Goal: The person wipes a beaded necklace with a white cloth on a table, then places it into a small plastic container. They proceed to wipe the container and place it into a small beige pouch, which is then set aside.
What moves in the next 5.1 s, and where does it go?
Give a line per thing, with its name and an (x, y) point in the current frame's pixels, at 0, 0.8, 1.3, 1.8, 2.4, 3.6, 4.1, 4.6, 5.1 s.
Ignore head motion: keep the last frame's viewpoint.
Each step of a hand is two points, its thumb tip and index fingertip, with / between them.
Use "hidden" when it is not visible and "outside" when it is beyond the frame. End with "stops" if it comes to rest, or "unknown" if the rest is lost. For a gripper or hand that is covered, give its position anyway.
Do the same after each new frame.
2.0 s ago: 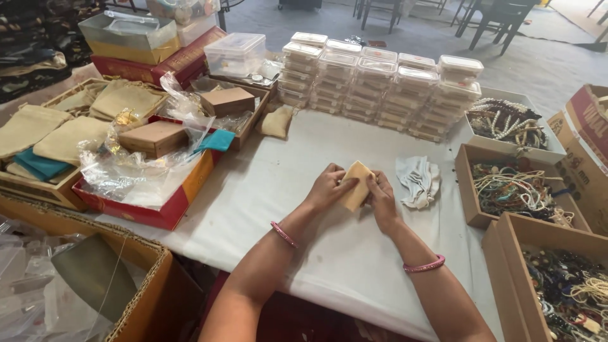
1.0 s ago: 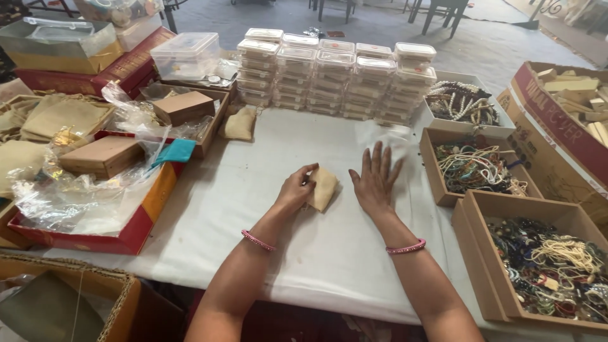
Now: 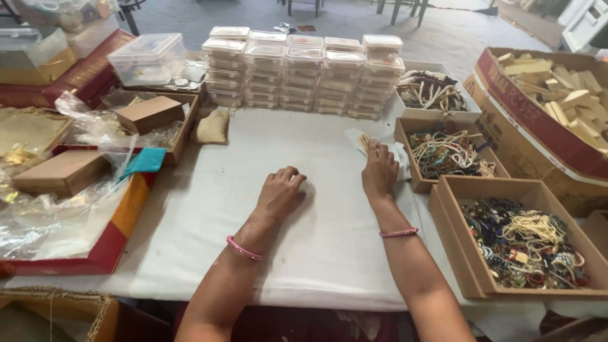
beige drawstring pouch: (368, 145) (336, 157) (334, 155) (333, 152) (334, 163) (354, 165) stops
white wiping cloth: (382, 152) hidden hidden hidden hidden (383, 145) (293, 171) (293, 159) (298, 172)
left hand: (303, 195)/(303, 178) (169, 165)/(165, 172) outside outside outside (297, 208)/(287, 158) (296, 207)/(279, 143) (296, 206)/(275, 148) (298, 209)/(274, 153)
right hand: (369, 161)/(368, 145) (343, 155)/(349, 147) unknown

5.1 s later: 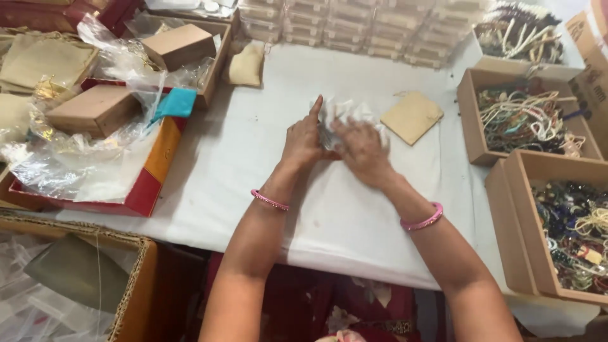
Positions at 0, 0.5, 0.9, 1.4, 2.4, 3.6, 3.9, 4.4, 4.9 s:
white wiping cloth: (353, 122) (356, 118) (340, 113) (352, 121) (358, 120) (366, 116) (368, 116) (375, 113) (362, 118)
left hand: (338, 161)/(318, 97) (337, 154)/(320, 89) (335, 151)/(315, 89) (330, 146)/(315, 90) (333, 150)/(320, 84) (337, 146)/(326, 86) (337, 148)/(325, 83) (345, 150)/(324, 84) (336, 146)/(323, 84)
right hand: (339, 147)/(333, 123) (374, 128)/(362, 124) (350, 130)/(338, 118) (324, 136)/(321, 124) (340, 136)/(340, 130) (330, 140)/(330, 121) (334, 139)/(333, 127) (337, 125)/(357, 99) (336, 141)/(329, 128)

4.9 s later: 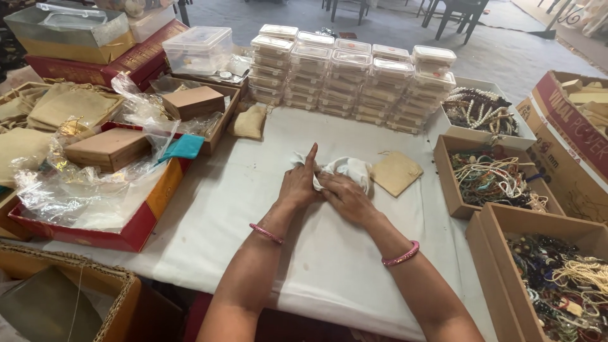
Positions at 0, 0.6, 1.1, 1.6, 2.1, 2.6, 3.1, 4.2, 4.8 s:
white wiping cloth: (347, 173) (353, 169) (344, 170) (352, 168) (355, 168) (352, 169) (353, 173) (366, 153) (345, 157)
small clear plastic container with red sticker: hidden hidden hidden hidden hidden hidden hidden (341, 180) (325, 164)
left hand: (324, 198)/(313, 143) (333, 201)/(312, 144) (330, 201)/(310, 143) (329, 199)/(311, 145) (329, 197)/(308, 142) (324, 196)/(306, 143) (328, 199)/(308, 142) (334, 202)/(328, 157) (321, 160)/(326, 148)
right hand: (323, 192)/(318, 180) (333, 175)/(343, 158) (340, 189)/(331, 179) (322, 188)/(320, 168) (319, 180)/(327, 158) (315, 187)/(323, 159) (330, 187)/(338, 178) (356, 166)/(363, 157) (330, 179)/(329, 166)

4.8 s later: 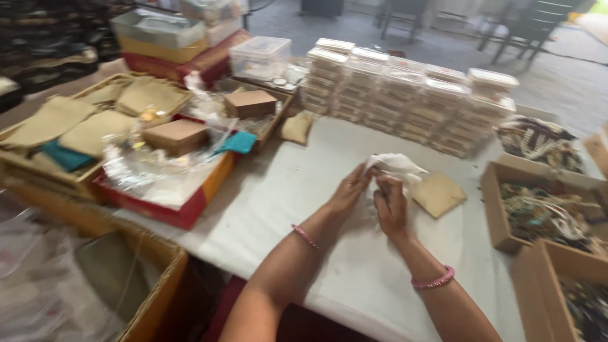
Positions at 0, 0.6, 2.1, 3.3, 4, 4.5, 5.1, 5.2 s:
white wiping cloth: (397, 173) (403, 180) (404, 204) (403, 200) (394, 196) (404, 203) (403, 196) (401, 195)
left hand: (371, 173)/(378, 162) (374, 170)/(384, 167) (358, 162)/(374, 158) (366, 163)/(379, 161) (356, 158)/(377, 167) (366, 162)/(382, 168) (371, 161)/(386, 165) (371, 160)/(388, 161)
right hand: (378, 193)/(379, 180) (385, 184)/(386, 171) (365, 201)/(365, 190) (380, 185)/(392, 167) (368, 191)/(376, 166) (374, 195)/(379, 186) (375, 191)/(390, 165) (375, 193)/(381, 169)

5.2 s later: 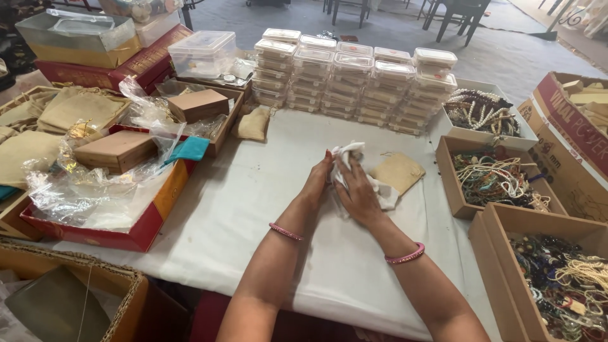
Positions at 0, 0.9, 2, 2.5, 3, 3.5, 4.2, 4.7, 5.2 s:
white wiping cloth: (361, 181) (354, 156) (331, 177) (335, 188) (338, 177) (332, 179) (341, 195) (330, 181) (345, 197)
small clear plastic container with red sticker: (336, 163) (324, 150) (337, 150) (341, 163) (340, 152) (336, 148) (343, 162) (332, 146) (359, 167)
left hand: (328, 150)/(345, 149) (305, 146)/(319, 136) (319, 149)/(341, 144) (336, 162)/(343, 151) (335, 157)/(341, 146) (321, 147)/(342, 145) (348, 171)/(343, 144) (318, 148)/(338, 145) (361, 185)/(353, 151)
right hand: (336, 182)/(339, 157) (334, 181)/(343, 162) (317, 197)/(332, 168) (323, 205)/(332, 173) (329, 186)/(340, 160) (326, 192)/(332, 171) (350, 172)/(337, 172) (332, 190)/(325, 176) (354, 175)/(346, 167)

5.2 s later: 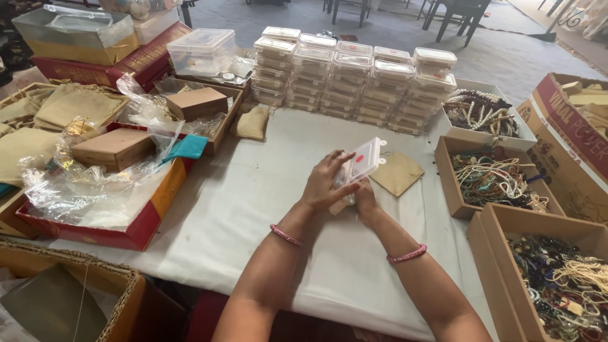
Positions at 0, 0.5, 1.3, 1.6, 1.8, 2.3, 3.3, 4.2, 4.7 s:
beige drawstring pouch: (397, 173) (397, 173) (387, 149) (343, 194) (364, 181) (356, 181) (349, 196) stops
white wiping cloth: (343, 199) (362, 170) (387, 168) stops
small clear plastic container with red sticker: (357, 169) (306, 145) (345, 176) (326, 161) (321, 160) stops
left hand: (359, 186)/(351, 152) (301, 148)/(303, 135) (360, 192)/(349, 153) (320, 176)/(322, 171) (329, 184)/(328, 166) (348, 171)/(339, 159) (339, 170)/(336, 168) (341, 179)/(332, 171) (337, 179)/(335, 167)
right hand: (352, 176)/(344, 168) (363, 164)/(373, 148) (400, 154)/(409, 149) (357, 183)/(359, 173) (379, 175)/(381, 171) (361, 174)/(374, 159) (355, 184)/(358, 179) stops

